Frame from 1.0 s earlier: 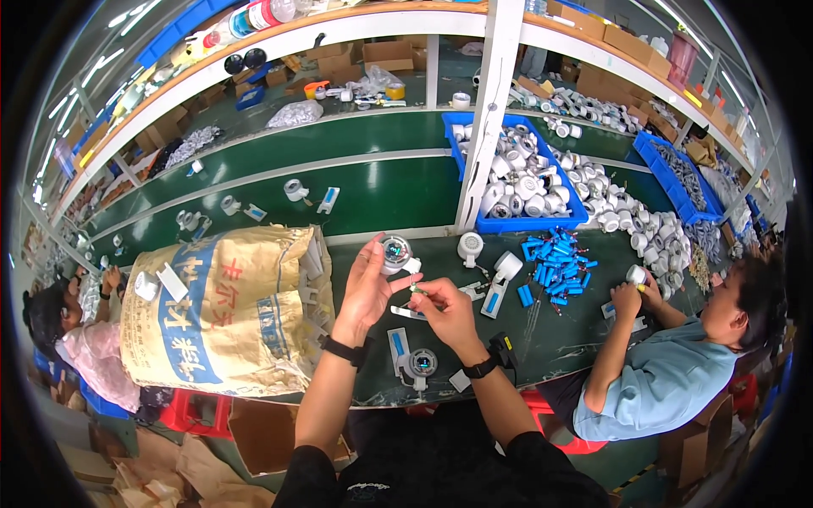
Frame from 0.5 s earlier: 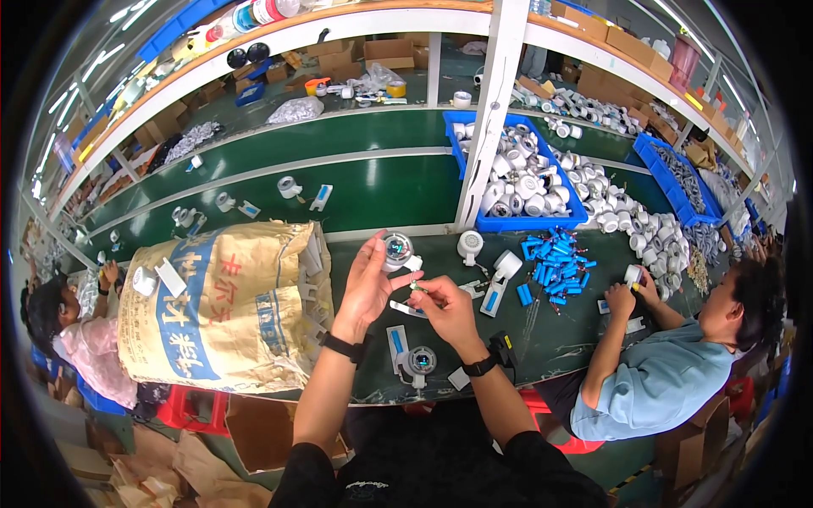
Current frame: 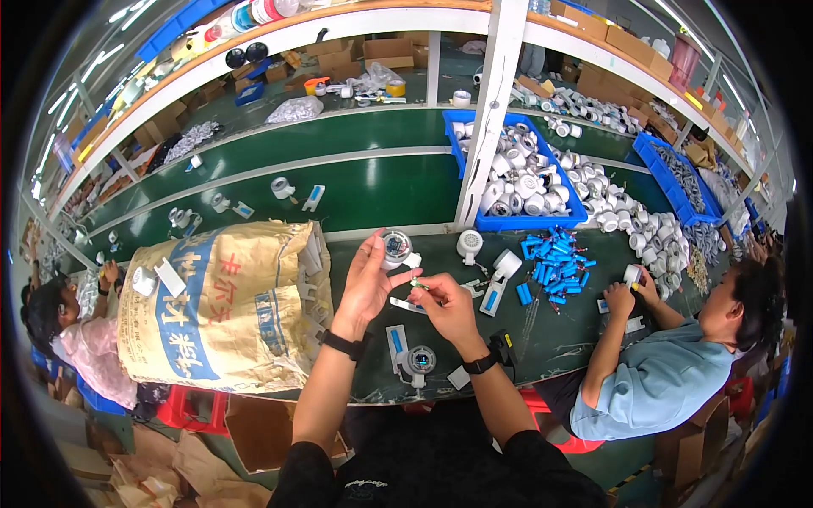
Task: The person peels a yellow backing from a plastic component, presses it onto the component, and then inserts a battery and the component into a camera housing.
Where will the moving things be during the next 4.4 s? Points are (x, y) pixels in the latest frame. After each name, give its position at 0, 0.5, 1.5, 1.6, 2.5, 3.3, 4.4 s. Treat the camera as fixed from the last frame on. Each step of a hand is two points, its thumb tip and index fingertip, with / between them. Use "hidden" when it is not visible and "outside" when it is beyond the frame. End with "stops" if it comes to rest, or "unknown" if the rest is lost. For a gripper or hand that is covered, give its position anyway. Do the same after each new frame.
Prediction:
white round housing with wired battery handle: (396, 246) (387, 188) (334, 189) (315, 188) stops
white round housing with wired battery handle: (507, 263) (507, 263) (485, 258) (474, 259) (394, 238) (376, 234) (377, 252)
white round housing with wired battery handle: (469, 243) (469, 243) (469, 243) (469, 243) (469, 243) (455, 269) (446, 283)
flat white plastic handle cover: (459, 377) (459, 377) (459, 377) (459, 377) (536, 330) (579, 323) (579, 323)
left hand: (375, 239)/(392, 232) (376, 172)/(392, 177) (385, 180)/(382, 191) (428, 220)/(440, 234) (396, 227)/(400, 246) (372, 228)/(388, 242) (377, 246)/(392, 263)
right hand: (418, 292)/(419, 282) (449, 265)/(456, 242) (475, 278)/(493, 250) (462, 279)/(479, 249) (536, 340)/(547, 328) (455, 281)/(457, 258) (450, 292)/(450, 273)

